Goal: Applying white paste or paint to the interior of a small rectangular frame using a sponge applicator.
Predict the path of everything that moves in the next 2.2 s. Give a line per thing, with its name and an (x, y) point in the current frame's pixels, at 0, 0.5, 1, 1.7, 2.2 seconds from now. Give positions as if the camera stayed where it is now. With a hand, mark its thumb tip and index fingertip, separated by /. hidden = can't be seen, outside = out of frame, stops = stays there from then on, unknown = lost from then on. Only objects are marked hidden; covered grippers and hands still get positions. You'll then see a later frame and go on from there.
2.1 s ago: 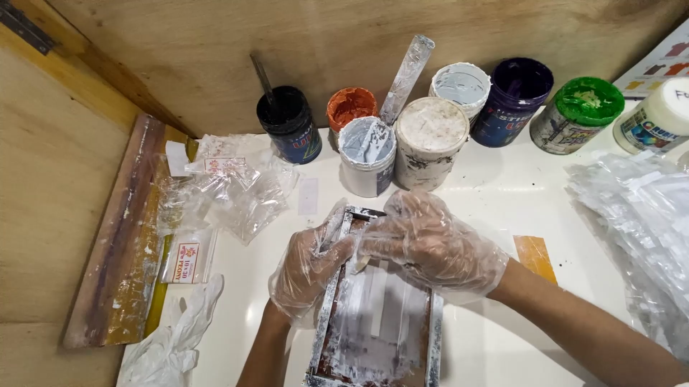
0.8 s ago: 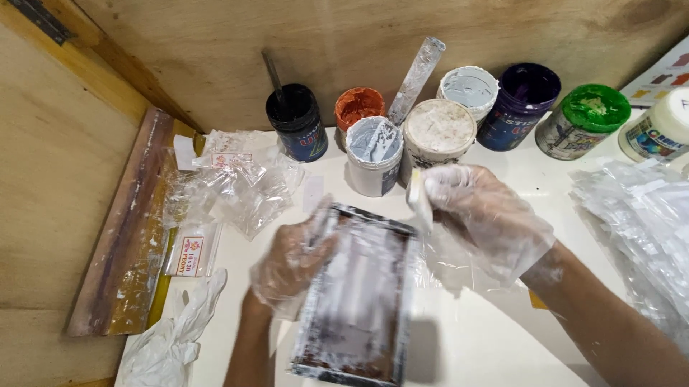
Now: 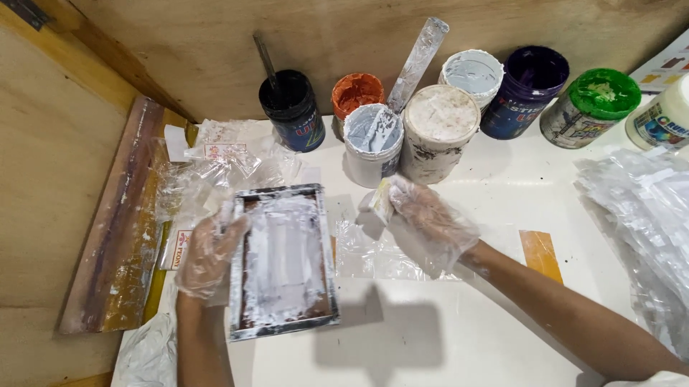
small paint-stained rectangular screen frame: (282, 258) (265, 258) (338, 259) (343, 259) (348, 259)
small yellowish sponge applicator: (381, 200) (368, 217) (383, 206) (375, 221) (370, 222)
left hand: (208, 222)/(238, 216) (228, 221)/(221, 229) (297, 233)/(305, 226) (305, 218)/(303, 216) (308, 229)/(295, 210)
right hand: (401, 206)/(387, 186) (376, 207)/(377, 216) (373, 222)/(387, 186) (382, 214)/(377, 216) (363, 208)/(356, 211)

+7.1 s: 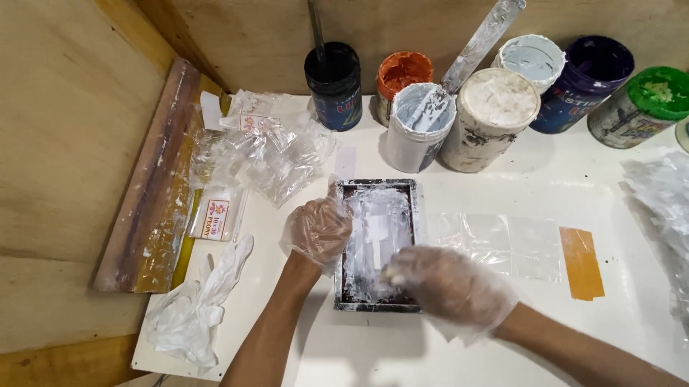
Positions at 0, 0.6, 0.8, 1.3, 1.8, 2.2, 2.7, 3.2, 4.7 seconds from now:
small paint-stained rectangular screen frame: (377, 244) (378, 247) (379, 247) (343, 225) (300, 214) (327, 239) (427, 240) (432, 237) (424, 241)
small yellowish sponge applicator: (390, 276) (439, 198) (443, 194) (450, 189) (464, 195) (487, 182) (484, 189) (474, 191) (453, 201)
left hand: (316, 188)/(299, 206) (300, 197)/(290, 206) (306, 199)/(296, 204) (299, 199)/(294, 197) (269, 189)/(269, 200) (303, 203)/(297, 203) (366, 229)/(367, 222) (405, 203)/(415, 201) (372, 211)/(390, 192)
right hand: (407, 272)/(385, 277) (443, 188)/(440, 195) (446, 183)/(445, 195) (458, 185)/(457, 198) (472, 184)/(469, 199) (500, 170)/(491, 185) (484, 184)/(478, 195) (468, 179)/(462, 187) (461, 230)/(466, 191)

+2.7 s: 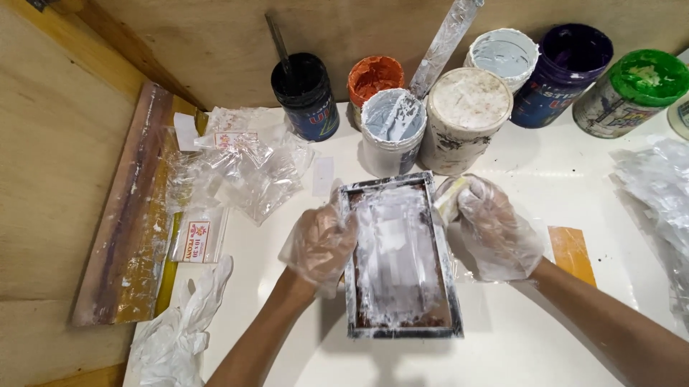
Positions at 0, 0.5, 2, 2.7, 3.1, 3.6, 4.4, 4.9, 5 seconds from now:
small yellowish sponge applicator: (448, 198) (440, 199) (429, 207) (431, 207) (433, 204) (430, 207) (422, 216) stops
left hand: (328, 250)/(329, 242) (374, 216)/(386, 212) (351, 222)/(367, 201) (334, 209)/(334, 195) (338, 202)/(346, 194) (350, 238)/(345, 199) stops
right hand: (448, 192)/(443, 204) (432, 188)/(428, 196) (439, 236)/(439, 196) (444, 221)/(441, 204) (437, 210)/(438, 207) (429, 191)/(431, 204) (425, 201)/(431, 216) (423, 204)/(429, 207) (424, 206)/(431, 207)

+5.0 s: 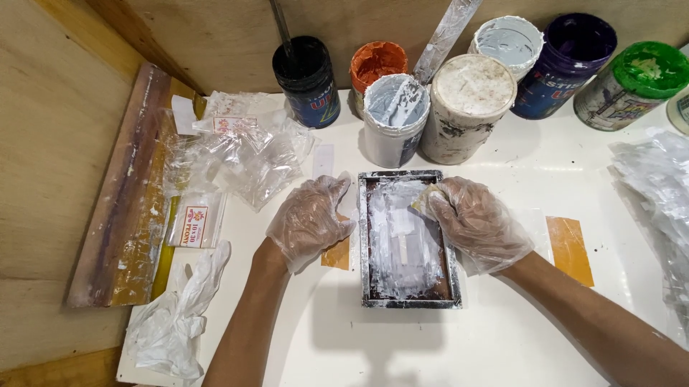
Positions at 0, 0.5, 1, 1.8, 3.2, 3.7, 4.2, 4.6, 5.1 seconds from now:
small paint-stained rectangular screen frame: (408, 238) (408, 238) (406, 240) (406, 239) (405, 238) (405, 238) (405, 238) (367, 228) (297, 199)
small yellowish sponge applicator: (424, 203) (410, 201) (394, 200) (411, 266) (400, 241) (428, 219) (453, 186) (466, 182) (472, 191)
left hand: (353, 229)/(349, 184) (355, 211)/(342, 178) (351, 200)/(371, 183) (325, 194)/(353, 180) (320, 195)/(351, 181) (325, 197)/(348, 182) (314, 186)/(347, 173) (304, 190)/(332, 181) (287, 191)/(318, 184)
right hand: (427, 193)/(433, 194) (421, 203)/(423, 196) (398, 215)/(388, 218) (411, 261)/(418, 275) (406, 238)/(398, 240) (435, 217)/(421, 232) (450, 173)/(450, 178) (473, 172)/(474, 177) (469, 179)/(459, 181)

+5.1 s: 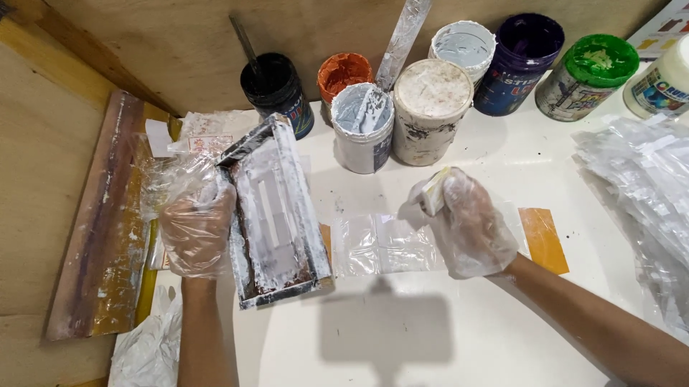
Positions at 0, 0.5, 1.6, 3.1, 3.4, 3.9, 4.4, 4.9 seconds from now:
small paint-stained rectangular screen frame: (274, 213) (274, 210) (304, 221) (424, 238) stops
small yellowish sponge applicator: (435, 191) (369, 280) (423, 194) (450, 177) (437, 183) (434, 186) (429, 190) (407, 199)
left hand: (265, 206)/(295, 196) (205, 196)/(247, 185) (208, 196)/(212, 195) (370, 207)/(363, 201) (341, 200)/(341, 200) (339, 195)/(341, 199) (383, 201)/(370, 210) (376, 219)/(366, 181)
right hand: (431, 181)/(422, 182) (369, 285)/(356, 255) (424, 203)/(398, 218) (463, 184)/(460, 171) (462, 204)/(464, 169) (448, 185)/(441, 173) (435, 184)/(436, 177) (409, 195)/(416, 204)

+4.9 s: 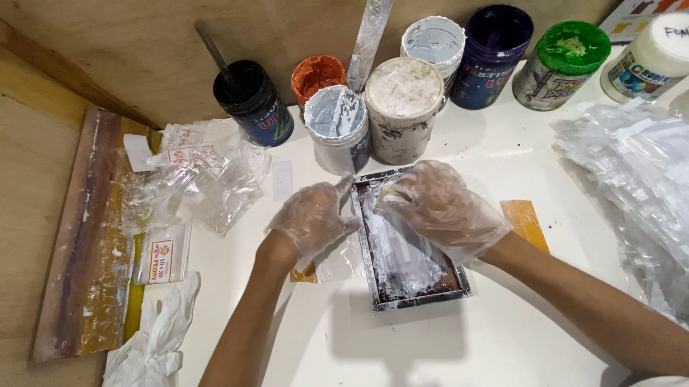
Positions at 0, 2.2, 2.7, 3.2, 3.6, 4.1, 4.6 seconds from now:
small yellowish sponge applicator: (390, 197) (391, 193) (398, 221) (422, 277) (419, 194) (409, 179) (410, 178)
left hand: (359, 219)/(349, 181) (367, 219)/(345, 204) (388, 257)/(343, 228) (387, 265)/(348, 197) (381, 260)/(343, 224) (340, 241)/(342, 181) (335, 250)/(334, 184)
right hand: (391, 193)/(399, 201) (406, 206)/(398, 205) (414, 193)/(413, 195) (420, 270)/(420, 282) (432, 197)/(428, 203) (416, 179)/(418, 178) (431, 208)/(447, 219)

